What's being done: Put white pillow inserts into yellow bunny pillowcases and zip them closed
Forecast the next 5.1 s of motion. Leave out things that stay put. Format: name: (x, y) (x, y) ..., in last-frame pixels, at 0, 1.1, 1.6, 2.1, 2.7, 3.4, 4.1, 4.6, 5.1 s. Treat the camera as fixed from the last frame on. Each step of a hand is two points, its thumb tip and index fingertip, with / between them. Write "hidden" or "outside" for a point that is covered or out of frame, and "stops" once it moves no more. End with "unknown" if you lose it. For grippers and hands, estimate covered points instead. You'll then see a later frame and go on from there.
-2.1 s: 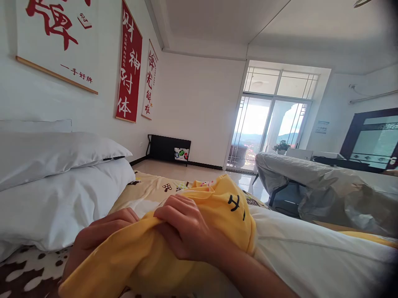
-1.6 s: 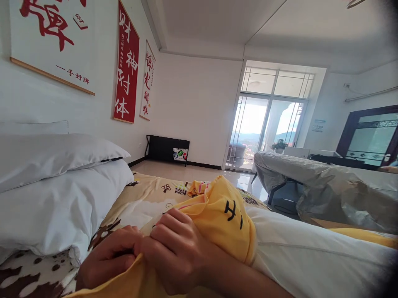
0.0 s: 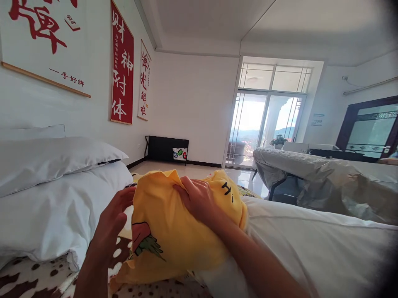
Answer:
yellow bunny pillowcase: (182, 230) (184, 228) (189, 221) (193, 224) (192, 230) (196, 218) (192, 211) (186, 216) (190, 211)
white pillow insert: (298, 247) (297, 249) (300, 251) (299, 250) (300, 251) (303, 252) (288, 246) (299, 248) (299, 253)
left hand: (131, 210)/(136, 192) (147, 197)/(149, 210) (143, 199)/(147, 204) (159, 209)/(161, 203) (161, 209)/(165, 201) (158, 201)/(152, 212) (155, 201)/(163, 206) (161, 199)/(160, 208) (164, 206)/(167, 204)
right hand: (176, 184)/(181, 192) (188, 178)/(187, 179) (163, 209)/(163, 217) (160, 205)/(166, 209) (171, 195)/(179, 206) (156, 242)/(151, 247) (156, 197)/(158, 211) (173, 198)/(167, 198) (169, 221)/(162, 216)

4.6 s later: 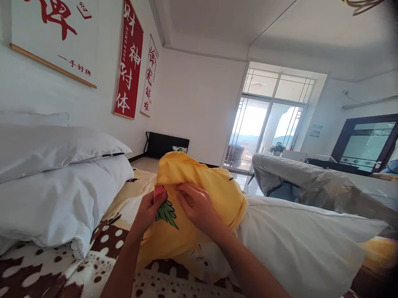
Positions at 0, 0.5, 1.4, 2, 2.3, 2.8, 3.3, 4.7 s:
white pillow insert: (292, 244) (292, 249) (281, 241) (273, 238) (273, 240) (276, 240) (273, 240) (270, 239)
left hand: (167, 193)/(164, 202) (169, 200)/(171, 199) (166, 199)/(167, 198) (164, 206)/(168, 198) (161, 198)/(162, 194) (170, 204)/(169, 204) (166, 198)/(166, 196) (160, 197)/(159, 198)
right hand: (179, 193)/(173, 193) (173, 214)/(167, 209) (171, 200)/(171, 207) (169, 200)/(170, 206) (173, 202)/(171, 203) (171, 203)/(172, 208) (172, 206)/(176, 209) (168, 207)/(170, 208)

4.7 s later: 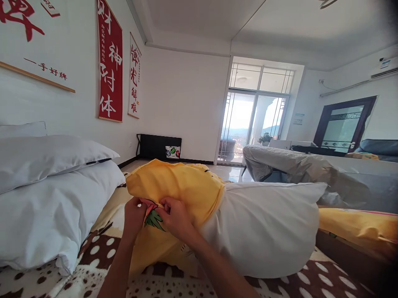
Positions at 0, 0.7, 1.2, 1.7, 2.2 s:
yellow bunny pillowcase: (176, 207) (171, 213) (173, 212) (175, 214) (174, 217)
white pillow insert: (258, 228) (259, 227) (252, 231) (261, 241) (266, 243)
left hand: (149, 200)/(148, 202) (159, 195)/(151, 205) (157, 198)/(148, 210) (152, 196)/(141, 209) (132, 195)/(130, 201)
right hand: (157, 209)/(159, 210) (175, 209)/(166, 208) (202, 188)/(194, 172) (210, 187)/(207, 188) (227, 182)/(232, 182)

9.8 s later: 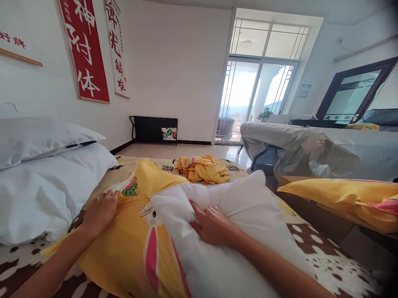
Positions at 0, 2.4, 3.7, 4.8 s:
yellow bunny pillowcase: (131, 240) hidden (128, 230) (126, 226)
white pillow insert: (230, 232) (225, 253) (235, 240) (234, 228)
right hand: (191, 222)/(189, 199) (204, 210)/(202, 201) (175, 235)/(174, 220) (218, 243)/(197, 229)

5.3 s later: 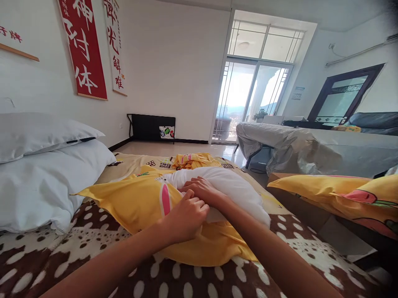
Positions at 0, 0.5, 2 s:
yellow bunny pillowcase: (146, 211) (152, 221) (137, 209)
white pillow insert: (221, 197) (224, 210) hidden
left hand: (202, 217)/(201, 220) (202, 194)/(192, 198) (197, 188)/(199, 187)
right hand: (187, 192)/(183, 195) (201, 237)/(197, 234) unknown

